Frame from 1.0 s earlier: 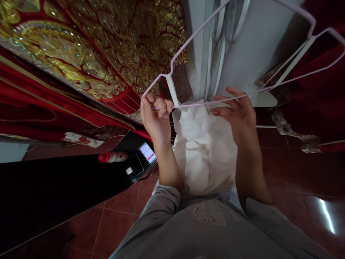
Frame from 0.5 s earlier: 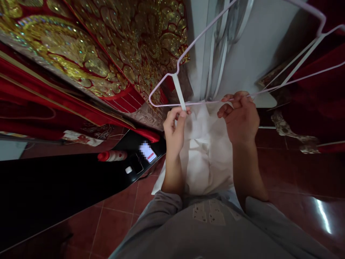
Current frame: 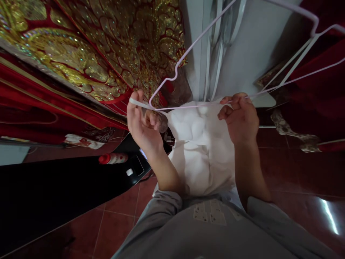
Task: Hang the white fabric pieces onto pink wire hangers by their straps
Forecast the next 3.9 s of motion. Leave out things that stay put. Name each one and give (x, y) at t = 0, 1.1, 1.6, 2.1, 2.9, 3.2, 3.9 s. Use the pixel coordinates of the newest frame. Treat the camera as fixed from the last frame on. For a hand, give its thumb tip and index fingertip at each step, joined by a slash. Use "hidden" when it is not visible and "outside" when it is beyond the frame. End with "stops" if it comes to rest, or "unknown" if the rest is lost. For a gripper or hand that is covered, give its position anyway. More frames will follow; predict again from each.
pink wire hanger: (248, 56) (237, 63) (242, 59) (240, 60) (255, 59) stops
white fabric piece with straps: (203, 145) (208, 146) (211, 142) (209, 143) (208, 147) stops
left hand: (134, 107)/(139, 95) (163, 99)/(169, 110) (163, 99)/(170, 111) (165, 99)/(171, 111) (154, 114)/(156, 107) (167, 114)/(153, 101) (170, 86)/(168, 97)
right hand: (240, 99)/(233, 107) (260, 92)/(260, 96) unknown

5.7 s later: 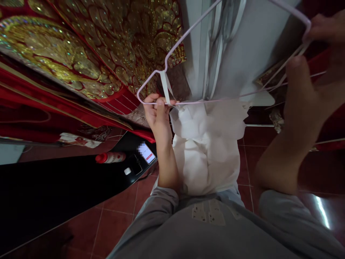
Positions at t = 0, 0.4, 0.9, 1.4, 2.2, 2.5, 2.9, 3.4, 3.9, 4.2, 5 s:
pink wire hanger: (236, 56) (240, 57) (241, 56) (241, 57) (232, 59) (233, 59) (234, 55) (239, 57) (248, 56) stops
white fabric piece with straps: (208, 144) (203, 146) (202, 147) (199, 146) (207, 144) (208, 144) (210, 141) (210, 145) (206, 146) stops
left hand: (159, 95)/(157, 97) (163, 99)/(160, 99) (187, 117)/(186, 115) (133, 106)/(131, 94) (168, 99)/(174, 105) (170, 100)/(174, 108) (168, 99)/(171, 107) (174, 101)/(178, 107) (147, 109)/(145, 104) (163, 98)/(150, 88) (150, 94)/(160, 94)

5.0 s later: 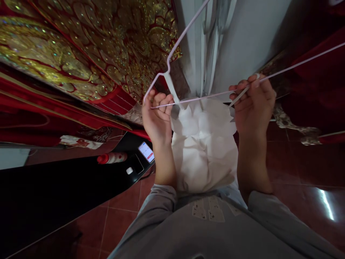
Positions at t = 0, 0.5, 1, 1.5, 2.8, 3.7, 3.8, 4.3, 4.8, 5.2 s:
pink wire hanger: (244, 47) (235, 48) (226, 50) (229, 50) (228, 51) (226, 52) (226, 52) (228, 49) (231, 49) (242, 46)
left hand: (144, 93)/(155, 92) (128, 95)/(146, 107) (121, 90)/(137, 101) (115, 92)/(141, 102) (152, 101)/(157, 97) (160, 92)/(170, 105) (161, 92)/(171, 105) (164, 91)/(172, 106) (165, 90)/(173, 105) (169, 91)/(177, 104)
right hand: (256, 77)/(249, 83) (306, 78)/(322, 67) (284, 34)/(291, 26) (236, 93)/(236, 97) (233, 89)/(233, 97) (255, 87)/(260, 86) (254, 87)/(269, 72) unknown

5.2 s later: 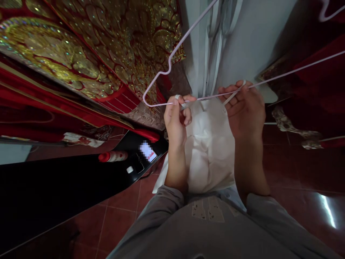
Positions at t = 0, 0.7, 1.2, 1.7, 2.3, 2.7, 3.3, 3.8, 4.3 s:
pink wire hanger: (245, 50) (248, 51) (249, 50) (243, 51) (233, 53) (233, 51) (230, 56) (237, 56) (237, 56)
white fabric piece with straps: (208, 144) (205, 144) (204, 143) (205, 143) (208, 141) (208, 141) (207, 142) (201, 144) (198, 145)
left hand: (174, 92)/(181, 104) (158, 103)/(153, 102) (167, 80)/(161, 84) (173, 95)/(176, 102) (161, 90)/(164, 99) (161, 90)/(165, 98) (168, 95)/(172, 102) (172, 100)/(175, 105) (166, 108)/(171, 112)
right hand: (246, 81)/(239, 86) (252, 80)/(244, 88) (249, 83)/(241, 88) (244, 84)/(238, 87) (318, 73)/(343, 57) (312, 24)/(309, 36) (255, 109)/(256, 109) (235, 99)/(227, 102) (232, 96)/(226, 102)

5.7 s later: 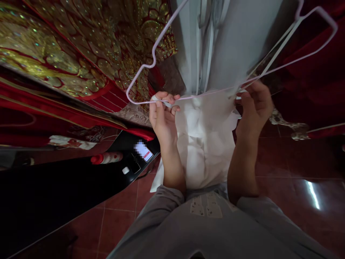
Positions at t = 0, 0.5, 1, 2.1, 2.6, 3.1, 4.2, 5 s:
pink wire hanger: (229, 45) (225, 46) (221, 44) (225, 51) (232, 48) (233, 48) (225, 50) (225, 46)
white fabric piece with straps: (204, 138) (204, 137) (204, 135) (194, 138) (193, 138) (194, 141) (203, 139) (205, 135)
left hand: (157, 96)/(164, 96) (153, 94)/(159, 97) (149, 89)/(158, 95) (144, 104)/(141, 94) (143, 83)/(135, 75) (161, 77)/(148, 74) (164, 90)/(171, 94) (169, 88)/(167, 93)
right hand: (246, 92)/(251, 86) (246, 85)/(250, 78) (343, 66)/outside (232, 85)/(227, 90) (236, 86)/(231, 90) (239, 83)/(231, 89) (260, 85)/(250, 85) unknown

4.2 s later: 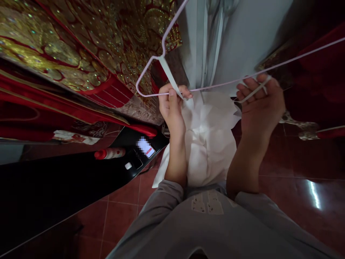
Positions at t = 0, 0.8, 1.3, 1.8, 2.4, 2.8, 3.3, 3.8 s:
pink wire hanger: (236, 40) (236, 36) (238, 33) (227, 38) (240, 37) (237, 42) (240, 37) (233, 39)
white fabric piece with straps: (207, 137) (209, 133) (209, 134) (204, 134) (206, 136) (200, 138) stops
left hand: (168, 85)/(176, 90) (173, 83)/(170, 88) (173, 81)/(170, 88) (173, 79)/(169, 89) (178, 80)/(172, 89) (173, 99)/(173, 101) (100, 70)/(126, 57) (162, 90)/(167, 87)

